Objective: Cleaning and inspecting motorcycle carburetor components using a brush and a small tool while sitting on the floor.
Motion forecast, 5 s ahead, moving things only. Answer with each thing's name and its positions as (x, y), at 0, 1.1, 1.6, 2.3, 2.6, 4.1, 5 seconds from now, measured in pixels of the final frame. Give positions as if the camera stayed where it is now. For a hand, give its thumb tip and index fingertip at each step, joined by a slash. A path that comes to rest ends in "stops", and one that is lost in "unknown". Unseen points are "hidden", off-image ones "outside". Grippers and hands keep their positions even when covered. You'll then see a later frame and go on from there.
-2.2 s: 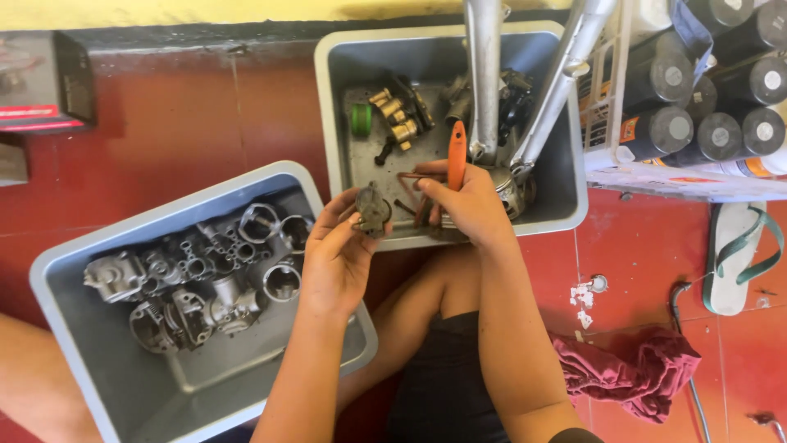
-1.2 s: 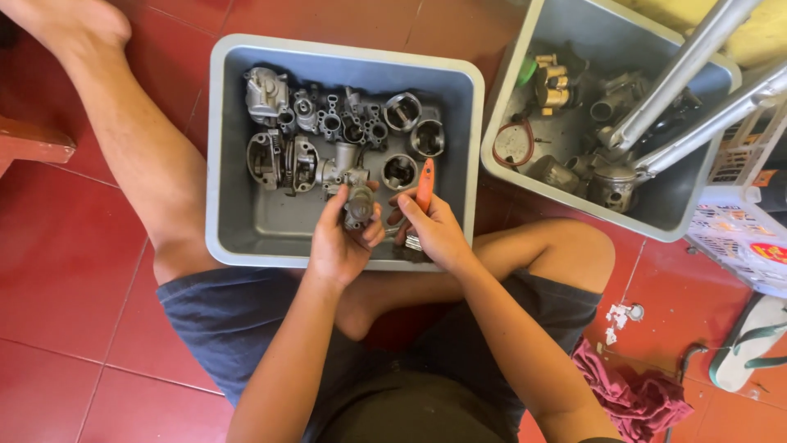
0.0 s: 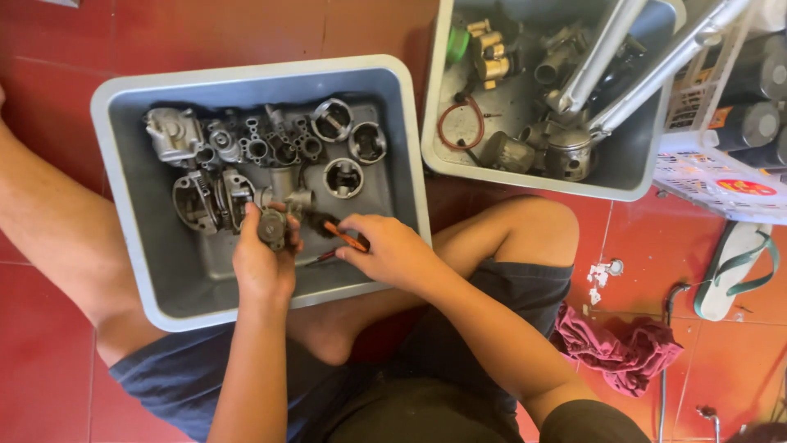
small round metal carburetor part: (273, 226) (446, 208) (443, 211) (470, 257) (425, 274) (276, 229) (237, 223)
orange-handled paintbrush: (341, 234) (359, 255) stops
black-handled screwdriver: hidden hidden hidden (542, 273) (469, 303) (375, 289) (336, 242)
left hand: (242, 203)/(277, 206) (465, 198)/(454, 195) (445, 186)/(440, 185) (486, 257)/(487, 222) (439, 283)/(446, 230) (250, 208)/(284, 208) (193, 216)/(249, 201)
right hand: (344, 253)/(342, 232) (462, 216)/(458, 206) (470, 207)/(469, 198) (536, 288)/(528, 269) (458, 292)/(451, 270) (336, 274)/(320, 225) (368, 256)/(345, 243)

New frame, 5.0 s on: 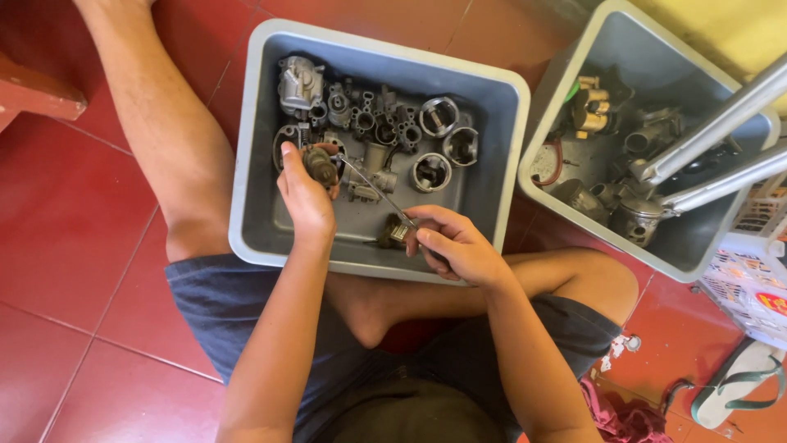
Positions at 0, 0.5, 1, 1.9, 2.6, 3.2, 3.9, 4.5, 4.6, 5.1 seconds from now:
small round metal carburetor part: (320, 165) (313, 166) (319, 170) (332, 167) (337, 171) (341, 174) (334, 174) (333, 178) (334, 179) (341, 184)
black-handled screwdriver: (400, 212) (380, 220) (377, 221) (398, 233) (405, 226) (406, 226) (404, 231) (406, 241) (407, 241) (412, 227)
left hand: (287, 145)/(335, 150) (277, 150)/(322, 150) (281, 150)/(323, 150) (321, 137)/(338, 155) (335, 145)/(343, 169) (324, 143)/(344, 165) (317, 147)/(344, 166) (306, 149)/(340, 165) (312, 150)/(343, 166) (326, 150)/(353, 171)
right hand: (425, 232)/(407, 215) (403, 244)/(387, 221) (396, 247)/(380, 224) (426, 252)/(403, 234) (428, 243)/(404, 225) (430, 243)/(402, 225) (432, 254)/(402, 234) (437, 253)/(409, 232) (436, 257)/(410, 236) (445, 255)/(422, 225)

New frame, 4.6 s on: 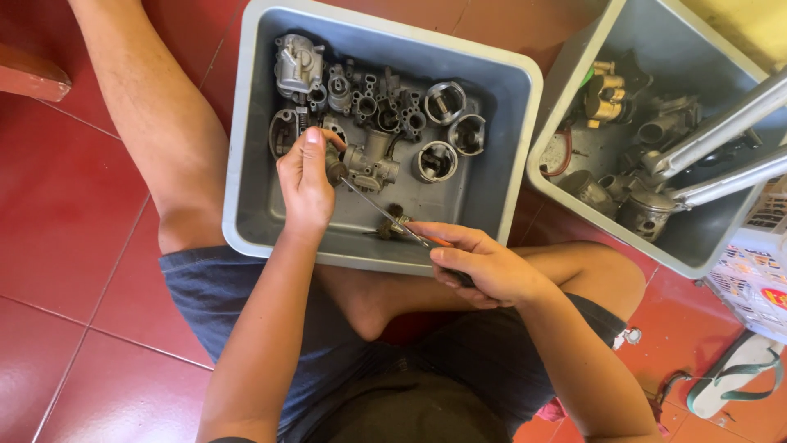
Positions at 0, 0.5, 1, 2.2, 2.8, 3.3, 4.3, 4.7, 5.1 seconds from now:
small round metal carburetor part: (333, 166) (341, 172) (344, 174) (349, 173) (349, 172) (346, 172) (339, 170) (348, 174) (349, 173)
black-handled screwdriver: (408, 233) (415, 219) (418, 219) (419, 230) (421, 231) (419, 232) (415, 236) (418, 236) (423, 232)
left hand: (310, 134)/(344, 152) (325, 135)/(354, 158) (334, 135)/(359, 163) (328, 139)/(357, 162) (336, 139)/(358, 163) (348, 140)/(369, 160) (313, 134)/(352, 154) (330, 140)/(359, 163) (344, 141)/(361, 165)
right hand: (439, 250)/(412, 227) (449, 249)/(426, 217) (453, 243)/(430, 213) (440, 263)/(422, 230) (447, 249)/(422, 227) (445, 255)/(417, 227) (452, 261)/(420, 236) (449, 264)/(419, 232) (450, 259)/(424, 226)

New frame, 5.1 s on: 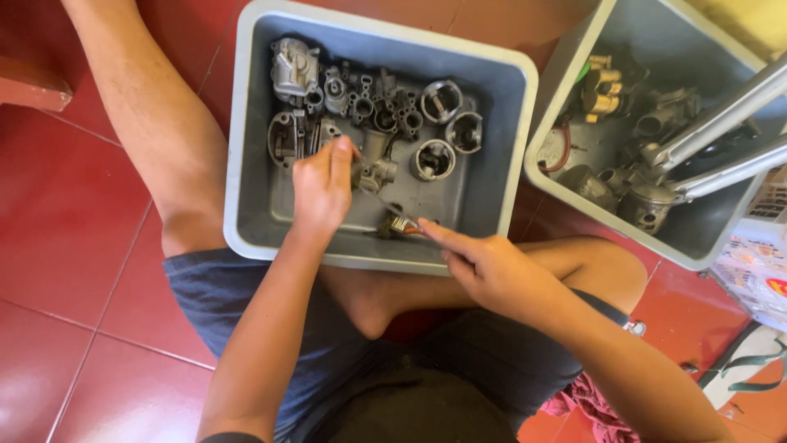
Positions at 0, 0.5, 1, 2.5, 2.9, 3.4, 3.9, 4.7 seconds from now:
small round metal carburetor part: (347, 174) (348, 174) (343, 172) (347, 169) (373, 180) (382, 175) (374, 174) (357, 149)
black-handled screwdriver: (422, 230) (418, 236) (415, 237) (409, 224) (441, 240) (450, 238) (442, 241) (441, 193)
left hand: (341, 142)/(358, 166) (331, 140)/(356, 163) (323, 139)/(357, 159) (321, 137)/(358, 155) (359, 149)/(384, 171) (370, 145)/(383, 169) (357, 141)/(381, 169) (331, 134)/(352, 122)
right hand: (449, 256)/(423, 225) (443, 258)/(412, 227) (440, 265)/(412, 231) (441, 256)/(417, 222) (475, 262)/(437, 242) (474, 261)/(446, 230) (461, 258)/(436, 227) (448, 225)/(445, 202)

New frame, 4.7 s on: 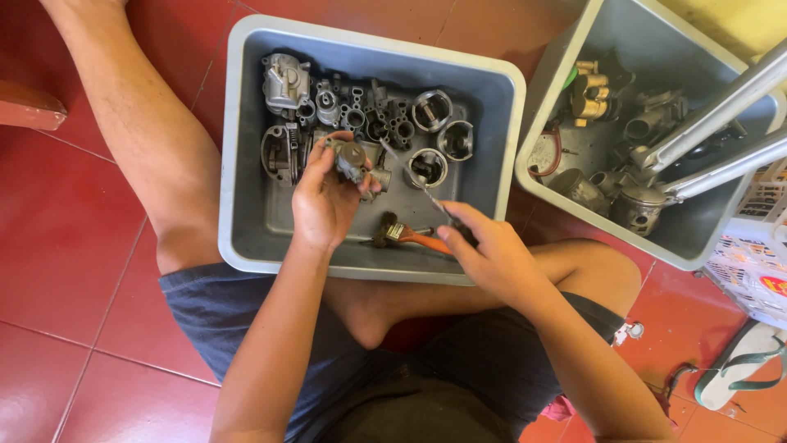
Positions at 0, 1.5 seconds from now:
black-handled screwdriver: (434, 202) (410, 189)
left hand: (325, 148)/(346, 134) (322, 160)/(325, 175)
right hand: (442, 234)/(438, 210) (410, 221)/(413, 207)

